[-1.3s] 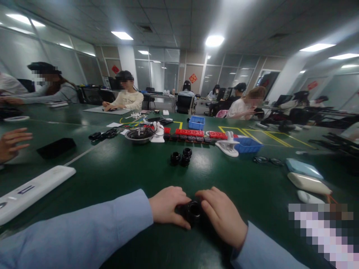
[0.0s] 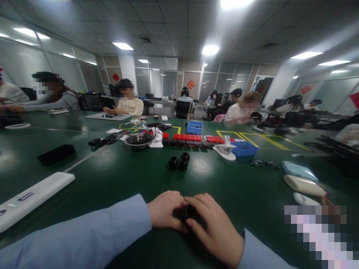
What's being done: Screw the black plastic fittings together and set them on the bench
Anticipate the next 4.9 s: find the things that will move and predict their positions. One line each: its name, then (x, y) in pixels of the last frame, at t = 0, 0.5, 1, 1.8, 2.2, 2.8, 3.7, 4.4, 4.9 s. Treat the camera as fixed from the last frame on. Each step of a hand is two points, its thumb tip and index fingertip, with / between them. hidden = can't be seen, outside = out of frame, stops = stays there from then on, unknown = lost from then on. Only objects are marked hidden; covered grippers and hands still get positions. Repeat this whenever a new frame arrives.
right hand: (191, 219)/(183, 206) (190, 219)/(182, 208) (191, 220)/(182, 209) (190, 219)/(182, 208) (190, 219)/(182, 209) (190, 219)/(181, 209) (185, 242)/(186, 248) (193, 206)/(192, 191) (191, 216)/(184, 206)

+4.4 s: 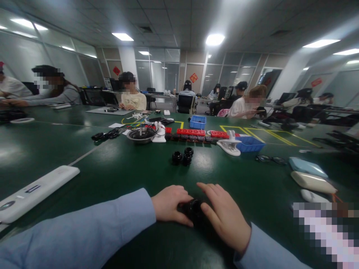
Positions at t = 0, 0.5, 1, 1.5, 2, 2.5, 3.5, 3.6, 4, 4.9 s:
right hand: (198, 201)/(197, 186) (197, 211)/(189, 200) (195, 211)/(189, 204) (196, 214)/(189, 203) (195, 215)/(188, 202) (195, 216)/(188, 202) (192, 220)/(187, 203) (192, 222)/(186, 203) (188, 232)/(183, 207) (202, 207)/(208, 223)

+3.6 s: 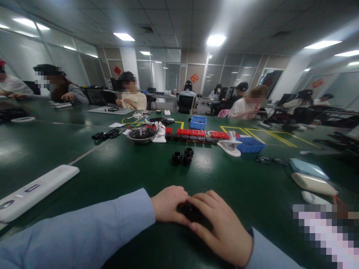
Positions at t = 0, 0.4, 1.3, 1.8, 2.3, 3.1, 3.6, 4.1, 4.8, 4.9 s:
black plastic threaded fitting body: (182, 208) (182, 209) (186, 208) (183, 209) (189, 202) (191, 206) (192, 211) (189, 205) (187, 205) (186, 206)
black plastic ring nut: (192, 211) (191, 215) (196, 208) (189, 210) (197, 198) (210, 205) (205, 208) (198, 199) (197, 202) (195, 203)
left hand: (193, 227)/(184, 210) (193, 229)/(185, 210) (193, 224)/(186, 210) (187, 213)/(191, 208) (188, 217)/(192, 209) (193, 221)/(202, 200) (193, 224)/(200, 207) (199, 220)/(202, 199) (191, 216)/(193, 203) (192, 217)/(192, 206)
right hand: (192, 223)/(186, 204) (188, 234)/(183, 208) (202, 208)/(208, 225) (190, 209)/(192, 212) (196, 201)/(197, 200) (210, 204)/(199, 184) (206, 203)/(205, 198) (201, 202)/(198, 191) (198, 209)/(194, 196) (197, 209)/(194, 195)

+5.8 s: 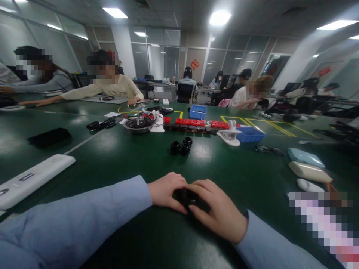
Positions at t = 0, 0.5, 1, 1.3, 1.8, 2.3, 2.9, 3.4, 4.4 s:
left hand: (188, 217)/(188, 196) (188, 212)/(189, 195) (188, 213)/(184, 197) (188, 210)/(184, 197) (189, 213)/(185, 196) (189, 211)/(191, 187) (190, 209)/(187, 190) (191, 208)/(188, 192) (187, 210)/(186, 197)
right hand: (193, 206)/(184, 189) (190, 205)/(184, 188) (185, 214)/(178, 192) (185, 220)/(176, 208) (199, 184)/(194, 188) (190, 197)/(187, 185) (192, 196)/(190, 187) (192, 196)/(189, 185) (183, 220)/(177, 203)

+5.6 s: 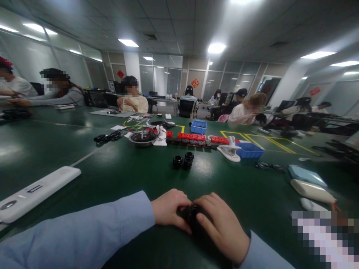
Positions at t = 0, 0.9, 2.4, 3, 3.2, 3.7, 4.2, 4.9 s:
left hand: (192, 236)/(183, 214) (191, 234)/(183, 214) (191, 233)/(186, 214) (192, 236)/(182, 214) (192, 235)/(183, 214) (191, 235)/(184, 215) (191, 234)/(183, 214) (188, 226)/(184, 215)
right hand: (195, 212)/(193, 210) (194, 219)/(188, 208) (193, 234)/(198, 247) (200, 204)/(195, 199) (198, 210)/(195, 197) (194, 215)/(190, 208) (191, 220)/(188, 208) (179, 257)/(179, 234)

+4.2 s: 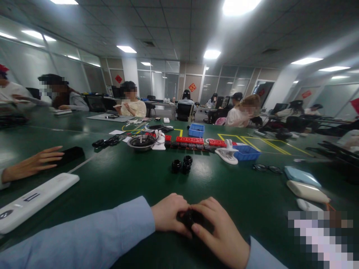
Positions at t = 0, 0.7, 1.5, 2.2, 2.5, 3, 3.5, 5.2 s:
left hand: (192, 239)/(183, 218) (189, 231)/(184, 220) (192, 239)/(184, 219) stops
right hand: (192, 225)/(188, 212) (180, 262)/(180, 239) (200, 208)/(194, 207) (196, 220)/(192, 206) (195, 222)/(189, 213) (195, 221)/(188, 212) (195, 222)/(188, 213) (205, 208)/(197, 201)

